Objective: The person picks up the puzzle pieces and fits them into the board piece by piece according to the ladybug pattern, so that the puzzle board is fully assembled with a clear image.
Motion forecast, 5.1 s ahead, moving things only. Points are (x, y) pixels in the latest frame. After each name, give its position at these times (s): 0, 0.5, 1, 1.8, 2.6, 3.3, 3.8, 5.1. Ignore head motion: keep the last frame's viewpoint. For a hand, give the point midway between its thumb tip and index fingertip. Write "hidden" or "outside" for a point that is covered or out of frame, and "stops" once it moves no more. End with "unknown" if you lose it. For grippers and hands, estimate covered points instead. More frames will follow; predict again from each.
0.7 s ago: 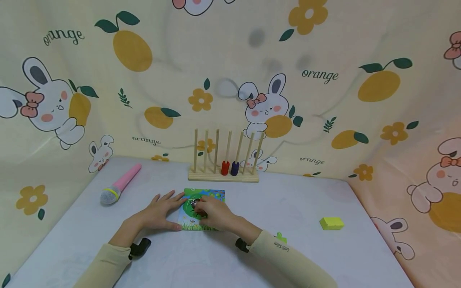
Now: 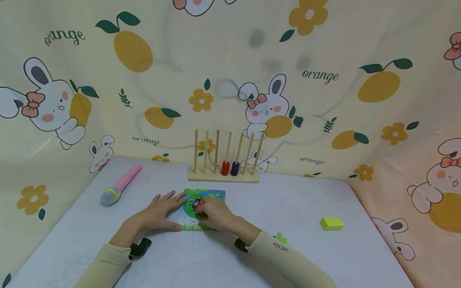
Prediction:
right hand: (201, 221) (201, 220) (201, 220) (205, 233) (201, 242) unknown

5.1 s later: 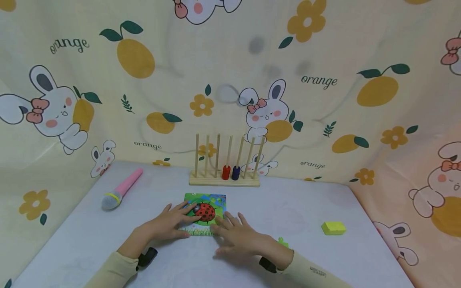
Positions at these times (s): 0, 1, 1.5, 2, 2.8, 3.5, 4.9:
green and white puzzle piece: (283, 243) (282, 247) (282, 247) (282, 246) (282, 246) (280, 246) (221, 218)
right hand: (218, 238) (286, 246) (286, 247) (285, 247) (286, 247) (283, 242) (222, 217)

